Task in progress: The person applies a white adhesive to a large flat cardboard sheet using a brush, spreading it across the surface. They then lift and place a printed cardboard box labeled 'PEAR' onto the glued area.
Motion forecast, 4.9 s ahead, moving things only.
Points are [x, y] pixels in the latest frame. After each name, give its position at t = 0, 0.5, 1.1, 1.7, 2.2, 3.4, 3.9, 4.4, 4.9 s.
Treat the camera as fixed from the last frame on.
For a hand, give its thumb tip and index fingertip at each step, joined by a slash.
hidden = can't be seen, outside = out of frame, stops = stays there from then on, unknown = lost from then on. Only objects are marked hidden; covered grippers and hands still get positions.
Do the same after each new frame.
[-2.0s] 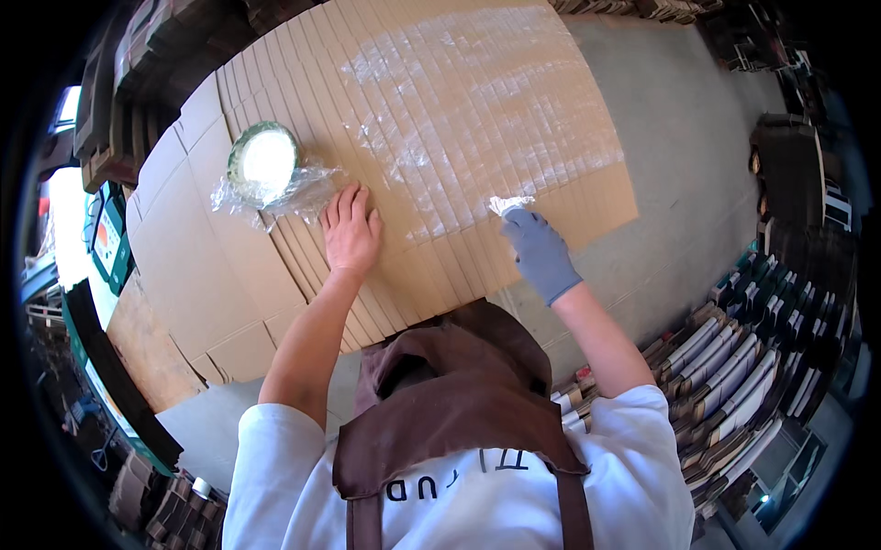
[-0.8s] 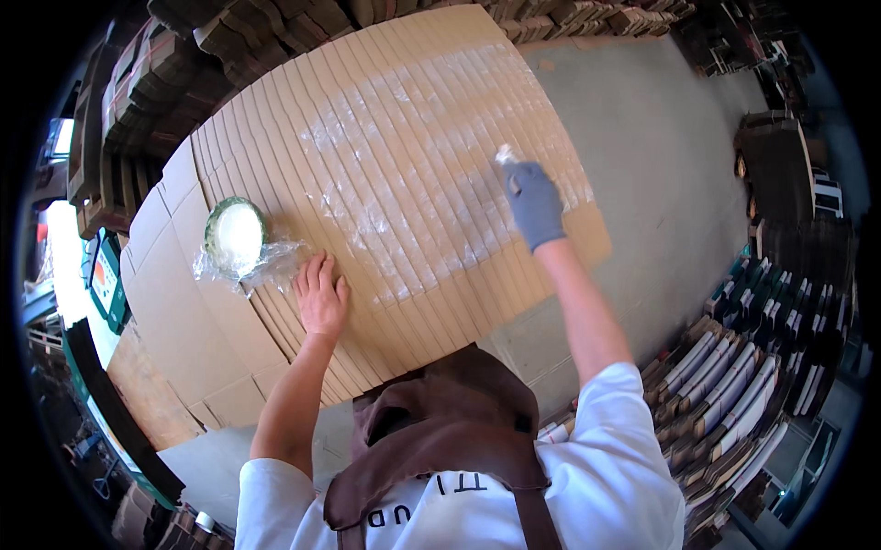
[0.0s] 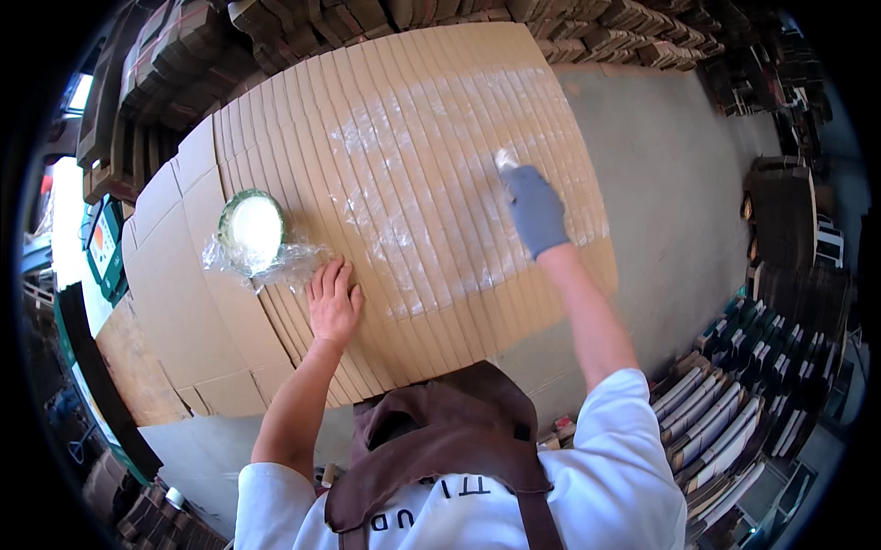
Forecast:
wooden-handled glue brush: [508, 164] [487, 129] [486, 82] [510, 79] [501, 80] [542, 69] [548, 80] [539, 81] [510, 89]
right hand: [511, 189]/[504, 182] [490, 141]/[490, 141] [486, 98]/[483, 93] [509, 90]/[508, 89] [504, 94]/[501, 87] [543, 80]/[542, 75] [559, 69]/[557, 71] [552, 74]/[551, 76] [537, 76]/[537, 81]

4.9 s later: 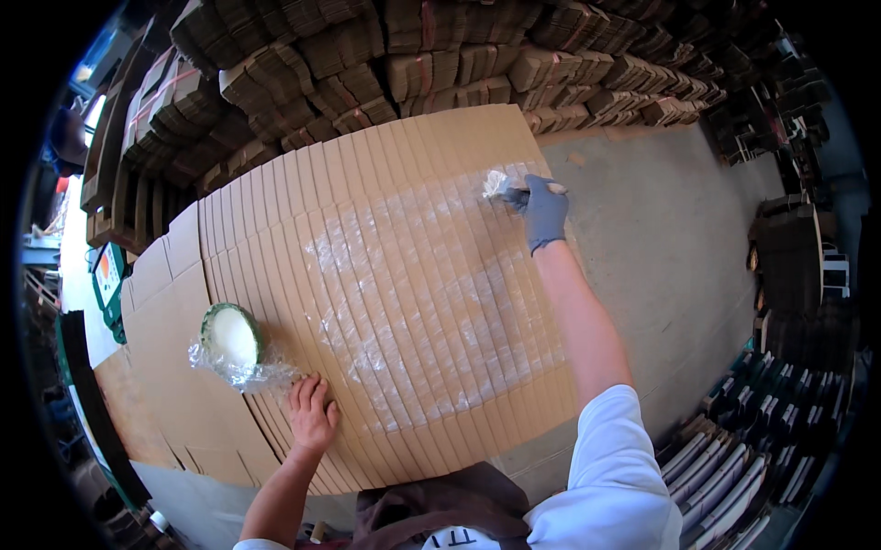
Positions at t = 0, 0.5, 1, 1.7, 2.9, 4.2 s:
wooden-handled glue brush: [509, 186] [612, 207] [580, 330] [486, 389] [228, 423] [429, 476]
green plastic-lined glue bowl: [231, 341] [231, 341] [231, 341] [231, 341] [269, 336] [419, 393]
left hand: [333, 407]/[323, 383] [330, 400]/[323, 376] [323, 396]/[317, 371] [342, 389]/[333, 366] [267, 362]/[256, 330] [408, 404]/[408, 390]
right hand: [538, 171]/[538, 175] [611, 197]/[610, 196] [588, 332]/[586, 323] [508, 388]/[502, 378] [260, 420]/[243, 405] [451, 487]/[443, 480]

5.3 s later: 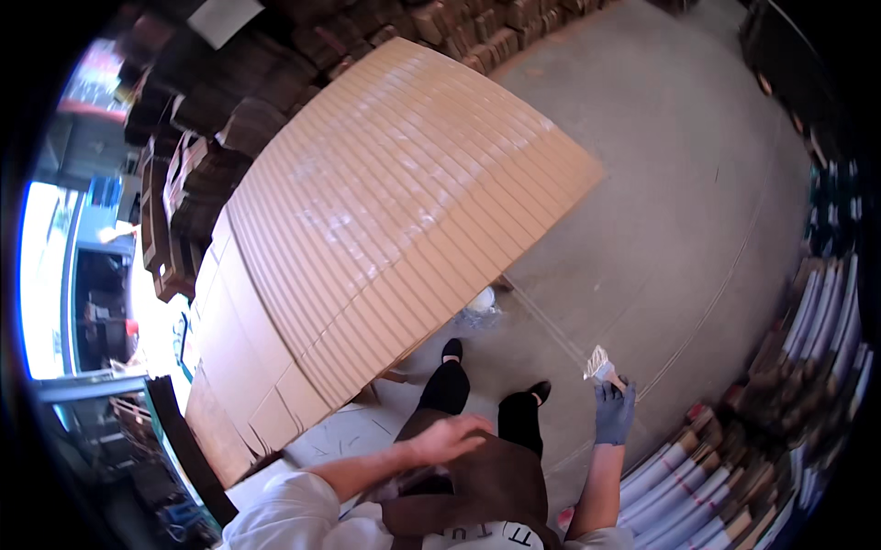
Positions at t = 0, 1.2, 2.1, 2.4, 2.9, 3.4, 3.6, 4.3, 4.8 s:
wooden-handled glue brush: [604, 371] [418, 218] stops
fanned stack of brown cardboard sheets: [344, 241] [344, 241] [344, 278] stops
left hand: [481, 441]/[487, 428] [334, 338]/[319, 307] [319, 259]/[319, 250] [321, 259]/[319, 253] [320, 259]/[317, 256] [321, 260]/[317, 256] [321, 259]/[318, 256] stops
right hand: [635, 382]/[624, 376] [510, 198]/[516, 203] [354, 317]/[361, 311] [353, 313]/[361, 309] [351, 309]/[359, 310] [352, 306]/[358, 308] stops

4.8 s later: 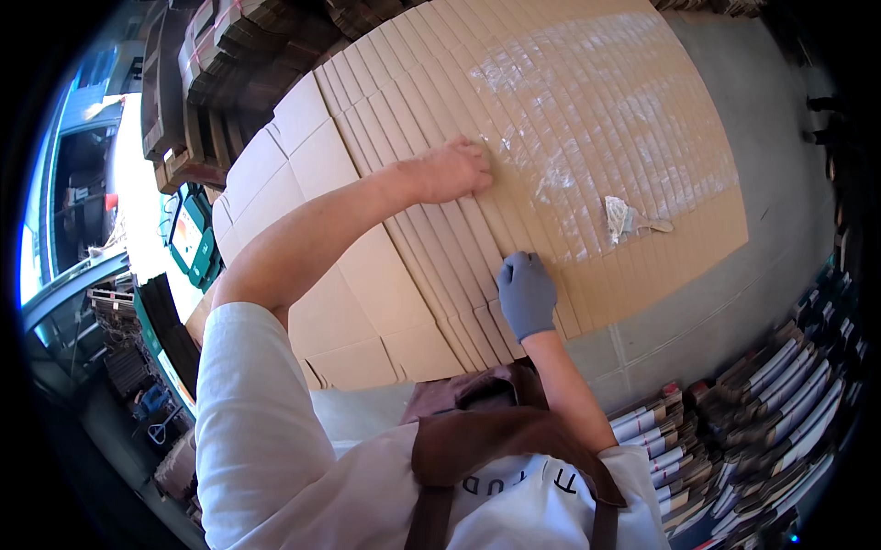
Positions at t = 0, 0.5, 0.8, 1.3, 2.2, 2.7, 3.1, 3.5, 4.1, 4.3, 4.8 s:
fanned stack of brown cardboard sheets: [461, 213] [457, 212] [450, 212] [447, 212] [447, 213] [448, 214] [447, 212] [444, 213] [435, 223] stops
left hand: [469, 191]/[467, 192] [469, 191]/[471, 184] [448, 198]/[453, 188] [446, 201]/[443, 193] [445, 199]/[443, 191] [448, 197]/[446, 190] [452, 194]/[453, 190] [448, 195]/[452, 188] [434, 215]/[442, 202] [433, 218]/[437, 207] [440, 217]/[435, 213]
right hand: [506, 267]/[512, 267] [490, 268]/[497, 268] [487, 269]/[496, 268] [483, 265]/[490, 265] [485, 261]/[491, 263] [486, 261]/[492, 263] [486, 260]/[495, 262] [498, 287]/[502, 287] [482, 296]/[490, 296] [479, 295]/[488, 296] [475, 289]/[484, 286]

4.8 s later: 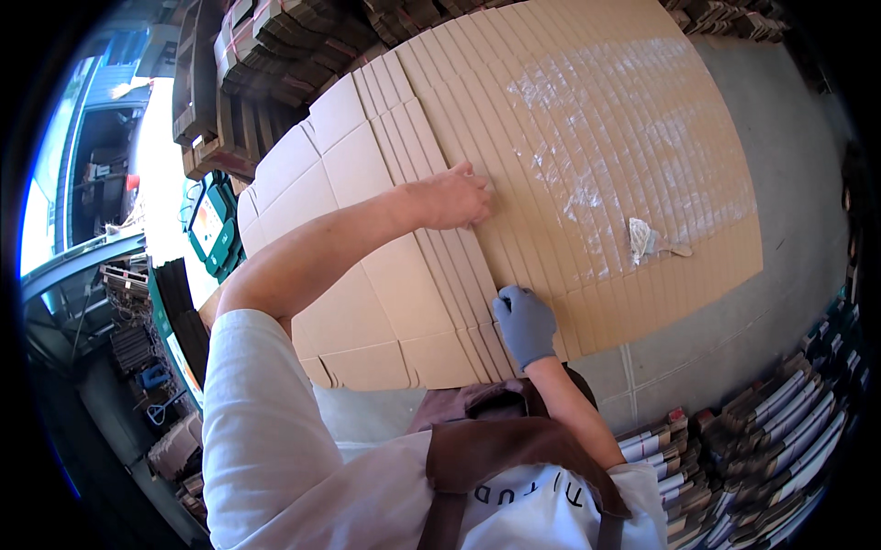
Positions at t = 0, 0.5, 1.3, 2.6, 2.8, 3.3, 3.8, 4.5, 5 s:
fanned stack of brown cardboard sheets: [463, 234] [462, 233] [460, 233] [455, 196] [457, 197] [458, 195] [458, 204] [472, 223] [474, 244]
left hand: [469, 228]/[464, 223] [473, 222]/[465, 222] [473, 215]/[478, 208] [390, 59]/[382, 55] [389, 57]/[381, 53] [387, 57]/[384, 54] [390, 54]/[386, 52] [460, 212]/[459, 175] [466, 228]/[462, 184]

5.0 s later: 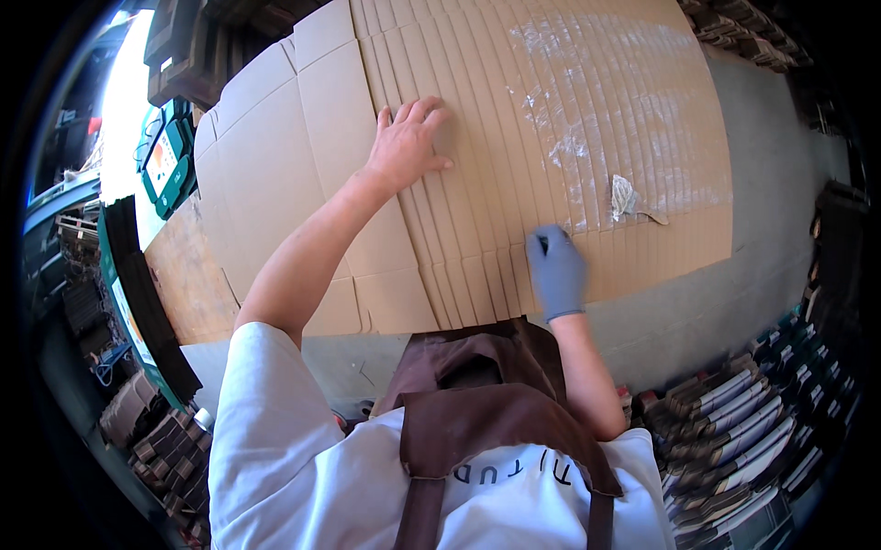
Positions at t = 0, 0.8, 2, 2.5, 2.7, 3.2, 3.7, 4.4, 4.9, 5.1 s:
fanned stack of brown cardboard sheets: [447, 179] [430, 155] [428, 155] [432, 165] [434, 164] [423, 167] stops
left hand: [440, 162]/[445, 115] [423, 151]/[432, 141] [431, 152]/[431, 143] [420, 147]/[429, 117] [420, 145]/[427, 115] [417, 151]/[421, 136] [412, 156]/[413, 147] [417, 156]/[414, 147] [415, 151]/[421, 142] [416, 147]/[427, 123]
right hand: [531, 235]/[536, 236] [452, 240]/[462, 238] [457, 232]/[463, 234] [462, 228]/[467, 231] [495, 218]/[497, 217] [442, 236]/[451, 233] [436, 230]/[448, 232] [441, 225]/[449, 230] [447, 220]/[446, 202] [438, 218]/[433, 196]

